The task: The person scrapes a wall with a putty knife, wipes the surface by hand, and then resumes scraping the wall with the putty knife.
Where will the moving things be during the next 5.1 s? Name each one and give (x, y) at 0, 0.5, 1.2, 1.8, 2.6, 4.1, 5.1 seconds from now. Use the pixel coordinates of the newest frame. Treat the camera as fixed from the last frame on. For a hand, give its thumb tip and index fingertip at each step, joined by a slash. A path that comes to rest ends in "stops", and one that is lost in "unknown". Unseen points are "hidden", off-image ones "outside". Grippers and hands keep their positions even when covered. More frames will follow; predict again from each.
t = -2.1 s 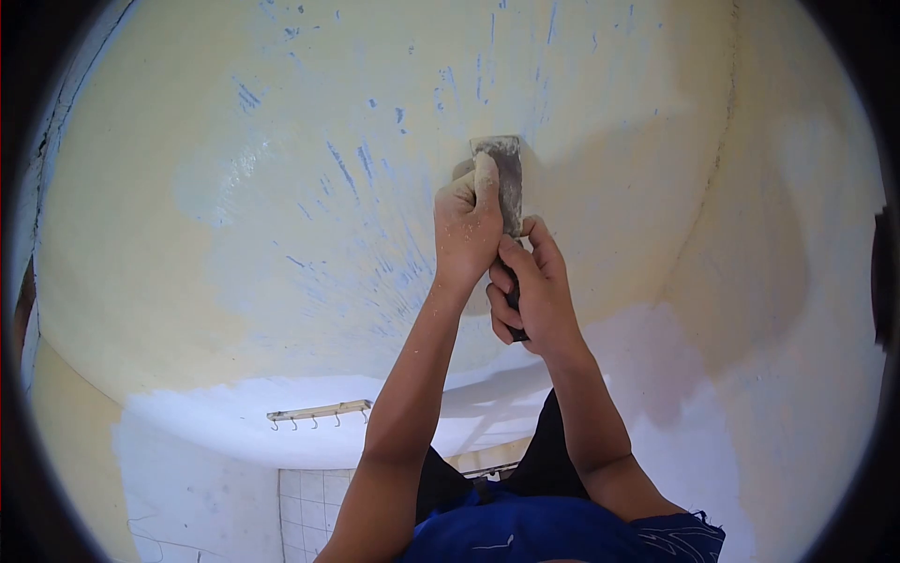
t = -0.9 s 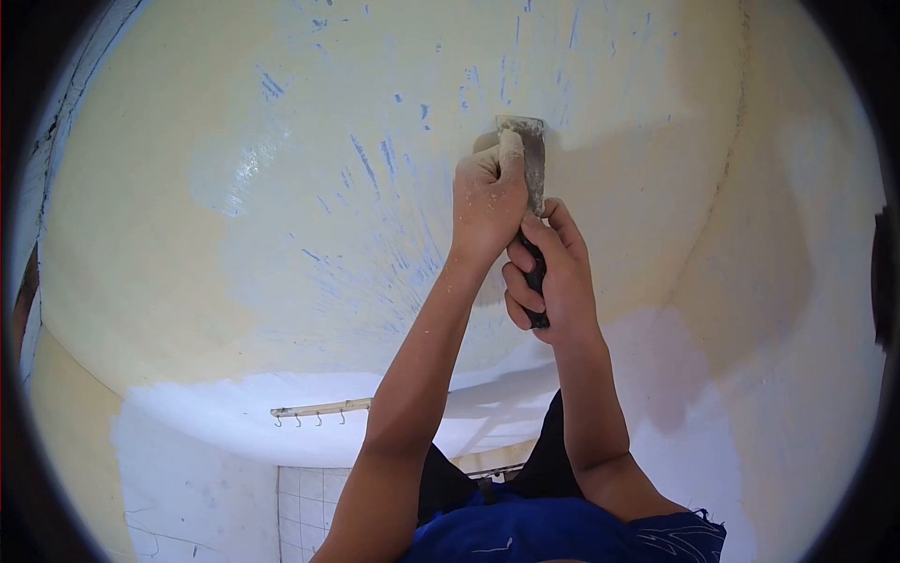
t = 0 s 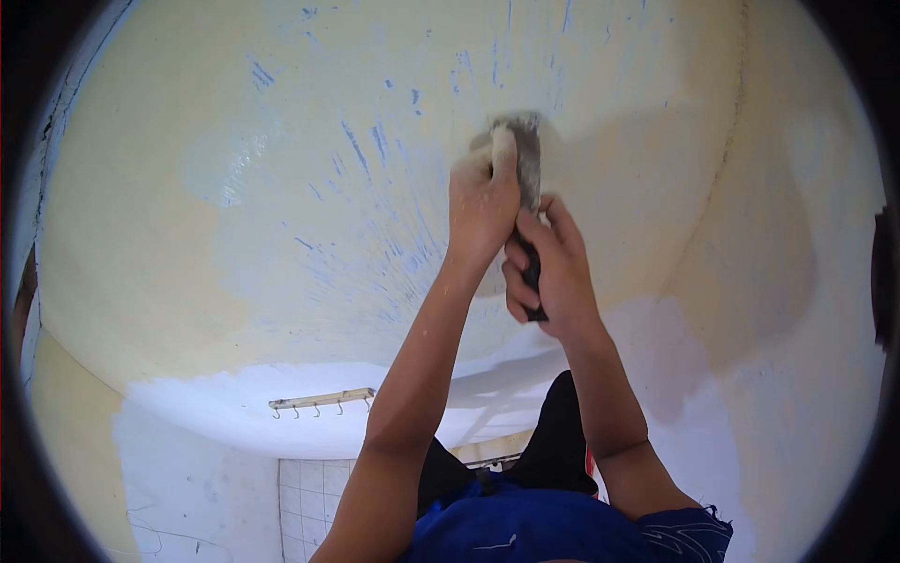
putty knife with black handle: (527, 211) (544, 416) (572, 375) (579, 371) (536, 278) (554, 250) (560, 241)
left hand: (505, 136)/(513, 183) (408, 375)/(419, 390) (542, 241)/(565, 193) (501, 178)/(522, 134) (535, 229)/(526, 256) (547, 193)/(537, 229) (550, 180)/(543, 213)
right hand: (529, 208)/(529, 216) (543, 425)/(546, 427) (576, 382)/(572, 387) (588, 377)/(565, 368) (536, 279)/(529, 290) (558, 242)/(552, 262) (564, 231)/(562, 252)

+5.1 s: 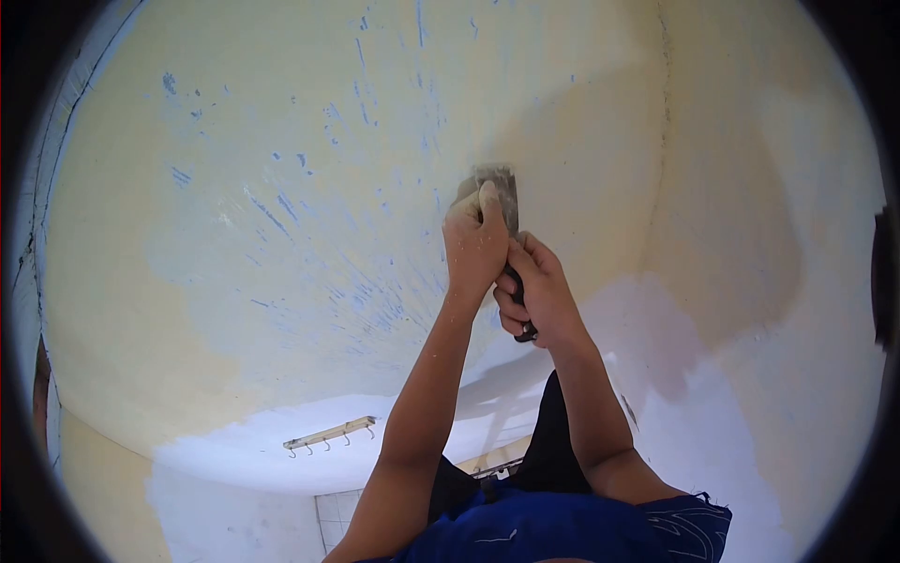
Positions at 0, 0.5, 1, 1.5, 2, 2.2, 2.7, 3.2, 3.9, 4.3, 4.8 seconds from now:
putty knife with black handle: (510, 248) (509, 223) (509, 238) (508, 202) (508, 196) (506, 215) (510, 188) (509, 177) (518, 150) (518, 138) (518, 154)
left hand: (488, 185)/(488, 222) (487, 164)/(488, 205) (487, 176)/(487, 216) (484, 132)/(487, 180) (484, 127)/(485, 177) (482, 143)/(484, 188) (483, 115)/(486, 160) (483, 107)/(490, 151) (486, 77)/(495, 119) stops
right hand: (512, 237)/(514, 260) (512, 218)/(513, 241) (512, 225)/(512, 247) (508, 194)/(510, 217) (509, 184)/(511, 212) (506, 202)/(508, 228) (510, 175)/(513, 201) (511, 162)/(512, 188) (518, 132)/(521, 156) (519, 118)/(523, 143) (520, 134)/(522, 155)

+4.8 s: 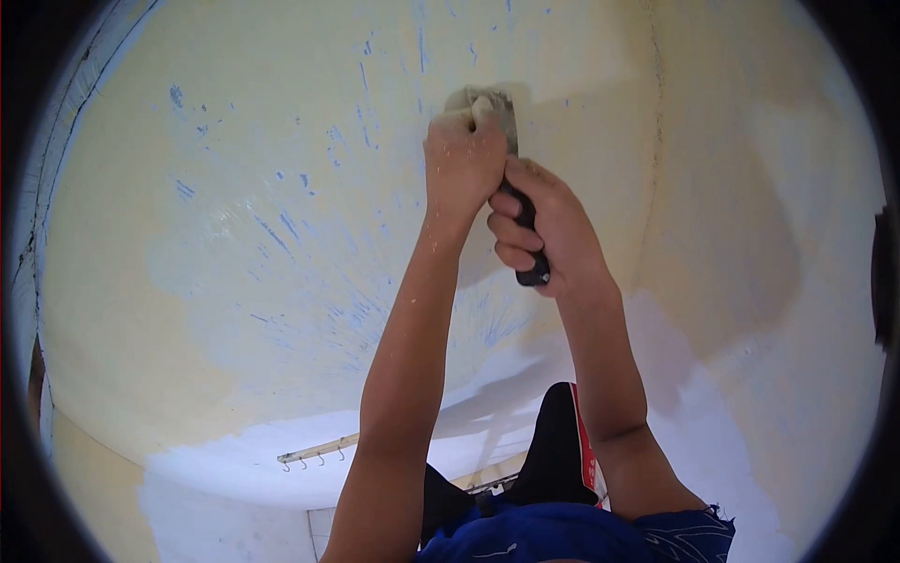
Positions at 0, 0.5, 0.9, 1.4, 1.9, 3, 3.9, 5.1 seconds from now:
putty knife with black handle: (510, 180) (519, 173) (523, 162) (529, 131) (527, 119) (522, 404) (546, 224) (559, 185)
left hand: (483, 98)/(488, 142) (490, 103)/(498, 137) (490, 91)/(501, 129) (493, 56)/(494, 95) (487, 47)/(493, 88) (457, 421)/(467, 430) (544, 249)/(551, 277) (570, 198)/(578, 227)
right hand: (513, 161)/(514, 182) (520, 153)/(522, 174) (524, 140)/(527, 162) (527, 105)/(530, 125) (521, 97)/(526, 118) (520, 410)/(523, 414) (550, 148)/(535, 181) (554, 119)/(550, 150)

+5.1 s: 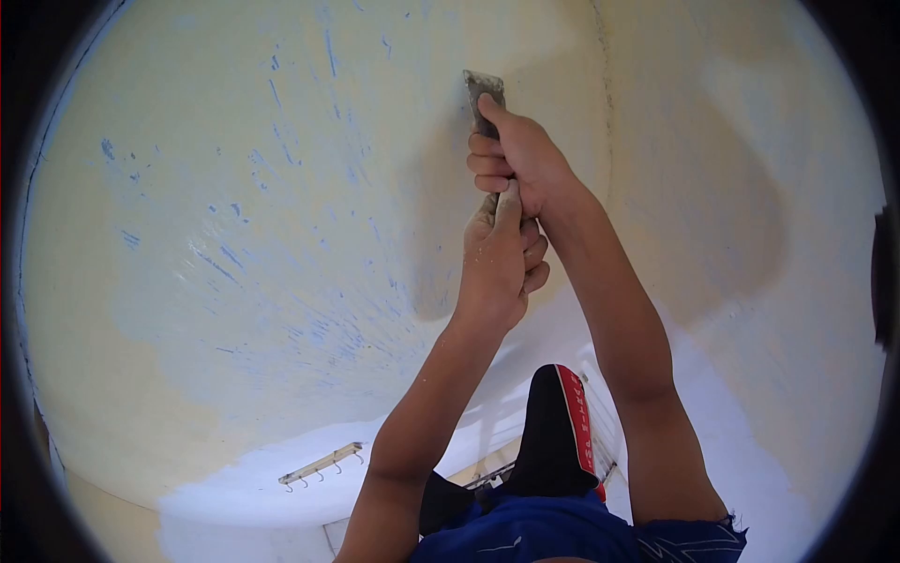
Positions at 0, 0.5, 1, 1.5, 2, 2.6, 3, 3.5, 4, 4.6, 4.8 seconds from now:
putty knife with black handle: (495, 172) (499, 183) (500, 155) (507, 151) (505, 164) (515, 126) (525, 128) (505, 141) (505, 100) (507, 119) (508, 90)
left hand: (508, 184)/(521, 214) (517, 194)/(526, 222) (514, 167)/(519, 197) (525, 158)/(536, 188) (527, 174)/(538, 201) (534, 131)/(545, 162) (545, 132)/(556, 162) (523, 150)/(535, 183) (520, 100)/(529, 134) (526, 118)/(532, 157) (528, 86)/(528, 122)
right hand: (483, 101)/(483, 135) (487, 109)/(499, 140) (491, 84)/(502, 115) (490, 81)/(505, 113) (489, 87)/(503, 118) (497, 54)/(509, 81) (497, 56)/(510, 84) (483, 66)/(496, 93) (485, 39)/(496, 57) (486, 43)/(497, 67) (493, 21)/(502, 42)

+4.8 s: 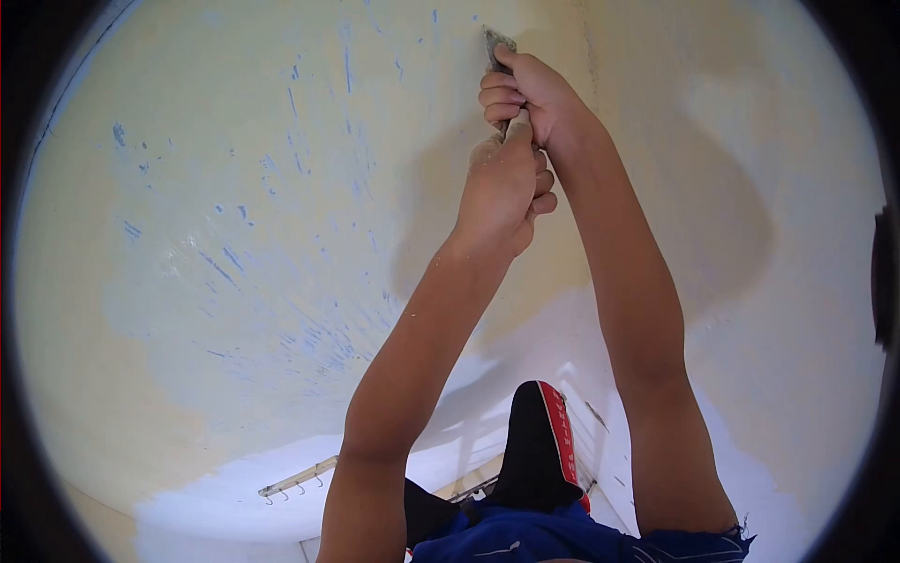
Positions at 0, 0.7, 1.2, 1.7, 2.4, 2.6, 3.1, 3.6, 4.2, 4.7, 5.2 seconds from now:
putty knife with black handle: (506, 117) (519, 111) (526, 150) (435, 470) (378, 474) (372, 462) (355, 474) (317, 449) (257, 432) (235, 435) (238, 435)
left hand: (526, 115)/(524, 148) (543, 110)/(539, 139) (537, 151)/(554, 186) (401, 441)/(413, 440) (317, 451)/(340, 435) (327, 449)/(351, 433) (319, 457)/(338, 456) (285, 445)/(303, 439) (228, 420)/(247, 422) (207, 418)/(225, 424) (212, 421)/(232, 427)
right hand: (496, 51)/(503, 72) (505, 49)/(514, 69) (513, 75)/(528, 110) (421, 469)/(424, 470) (389, 485)/(401, 490) (382, 475)/(391, 473) (371, 479)/(380, 490) (339, 471)/(343, 463) (272, 450)/(275, 439) (248, 455)/(250, 439) (253, 457)/(254, 439)

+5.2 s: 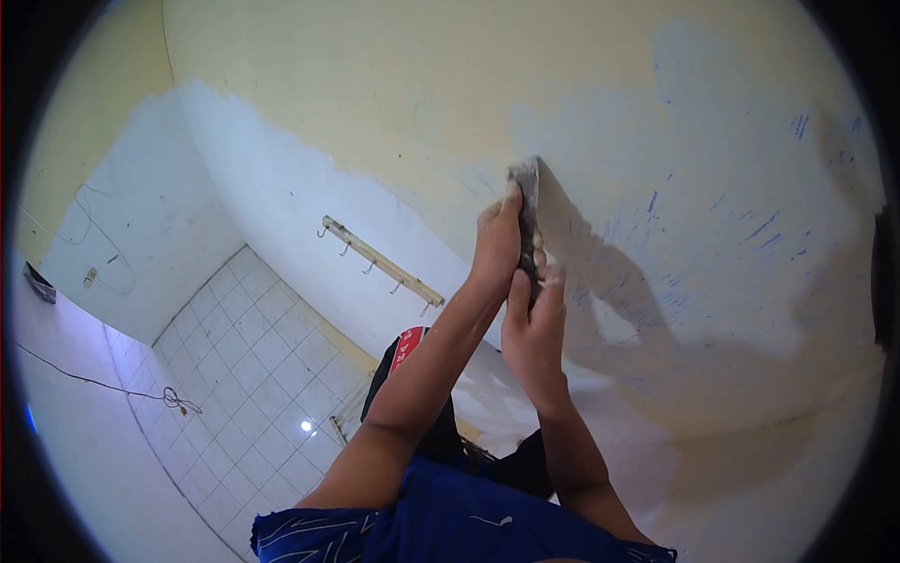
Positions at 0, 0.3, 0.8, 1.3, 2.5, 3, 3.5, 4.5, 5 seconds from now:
putty knife with black handle: (527, 239) (521, 231) (522, 246) (516, 255) (519, 241) (525, 230) (517, 218) (508, 228) (509, 230)
left hand: (511, 186)/(528, 223) (505, 176)/(524, 210) (508, 193)/(524, 227) (506, 201)/(516, 235) (508, 183)/(519, 220) (513, 171)/(523, 208) (505, 162)/(516, 199) (496, 171)/(506, 208) (497, 175)/(507, 208)
right hand: (519, 278)/(531, 262) (517, 266)/(527, 253) (513, 282)/(524, 277) (505, 285)/(518, 283) (507, 273)/(514, 273) (514, 259)/(523, 257) (511, 249)/(524, 244) (497, 257)/(508, 252) (497, 259)/(507, 259)

